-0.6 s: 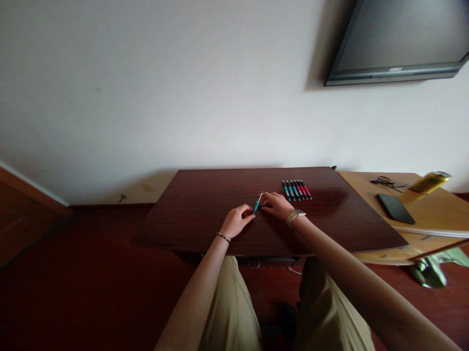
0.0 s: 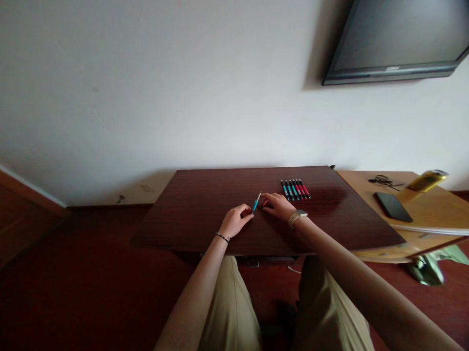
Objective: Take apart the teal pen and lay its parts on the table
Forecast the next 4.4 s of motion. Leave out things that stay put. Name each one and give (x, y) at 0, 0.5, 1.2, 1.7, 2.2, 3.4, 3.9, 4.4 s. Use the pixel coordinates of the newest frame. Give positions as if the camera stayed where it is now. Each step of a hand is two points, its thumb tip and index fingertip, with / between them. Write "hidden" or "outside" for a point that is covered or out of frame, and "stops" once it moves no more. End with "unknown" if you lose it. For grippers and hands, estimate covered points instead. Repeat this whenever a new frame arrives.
white ink refill: (258, 198) (259, 198) (259, 198) (260, 194) (263, 208) stops
right hand: (265, 208)/(259, 198) (269, 208)/(262, 197) (266, 194)/(262, 188) (265, 186)/(264, 186) (263, 196)/(264, 199) (267, 204)/(269, 199) (267, 208)/(266, 197) (272, 209)/(270, 208)

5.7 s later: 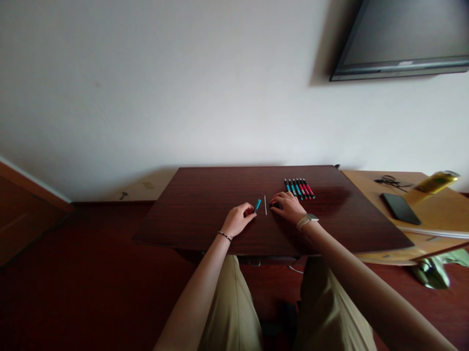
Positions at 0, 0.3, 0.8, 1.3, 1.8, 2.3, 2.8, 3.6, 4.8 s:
teal pen barrel: (258, 206) (258, 206) (262, 207) (260, 211) (260, 211) (260, 210) (259, 209) (248, 199) (243, 197)
black pen push button: hidden hidden hidden hidden (251, 205) (251, 205) (250, 204) (237, 198) (233, 199)
left hand: (256, 215)/(254, 214) (256, 215)/(253, 214) (256, 214)/(257, 212) (253, 210)/(257, 205) (250, 205)/(251, 204) (251, 206)/(250, 204) (249, 205)/(248, 203) (234, 198)/(233, 197) (231, 198)/(230, 197)
right hand: (272, 208)/(272, 205) (286, 202)/(280, 195) (275, 212)/(272, 202) (270, 217)/(269, 214) (270, 217)/(268, 215) (270, 218)/(268, 216) (270, 217)/(268, 215) (272, 213)/(268, 212) (258, 203)/(259, 204)

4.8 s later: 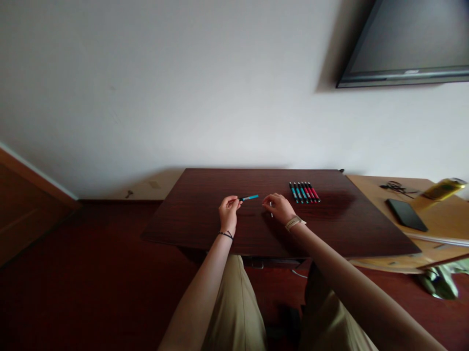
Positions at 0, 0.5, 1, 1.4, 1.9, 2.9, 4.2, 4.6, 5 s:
teal pen barrel: (250, 198) (250, 199) (266, 210) (266, 210) (265, 213) stops
black pen push button: (240, 200) (240, 201) hidden hidden hidden hidden (255, 211) (253, 210) (245, 201)
left hand: (238, 199)/(237, 198) (239, 200)/(237, 199) (256, 208)/(256, 206) (257, 207)/(258, 206) (256, 206)/(259, 206) (257, 206)/(259, 207) (256, 204)/(251, 215) (253, 203)/(247, 215) (246, 201)/(245, 204)
right hand: (264, 205)/(265, 205) (264, 208)/(265, 207) (273, 213)/(272, 211) (275, 212)/(273, 216) (273, 215)/(271, 219) stops

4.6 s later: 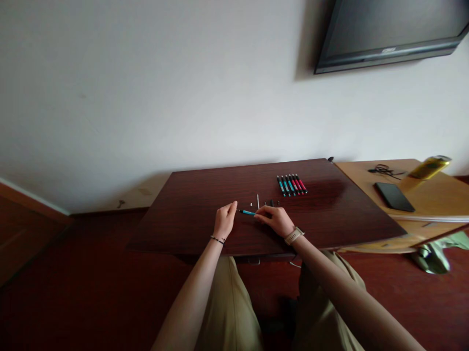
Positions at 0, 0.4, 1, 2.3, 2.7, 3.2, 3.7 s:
teal pen barrel: (248, 213) (247, 214) (248, 213) (231, 209) (234, 205) (236, 203) (236, 199)
black pen push button: (237, 211) (230, 202) (225, 204) stops
left hand: (236, 203)/(232, 216) (230, 202)/(229, 205) (224, 206)/(227, 205) (229, 213)/(233, 211) (235, 215)/(239, 209) (241, 213)/(245, 208) (245, 208)/(248, 210)
right hand: (255, 216)/(256, 217) (256, 216)/(255, 216) (256, 214)/(255, 213) (258, 212)/(256, 213) (258, 211)/(257, 211) (259, 211)/(257, 211) (257, 212)/(255, 206)

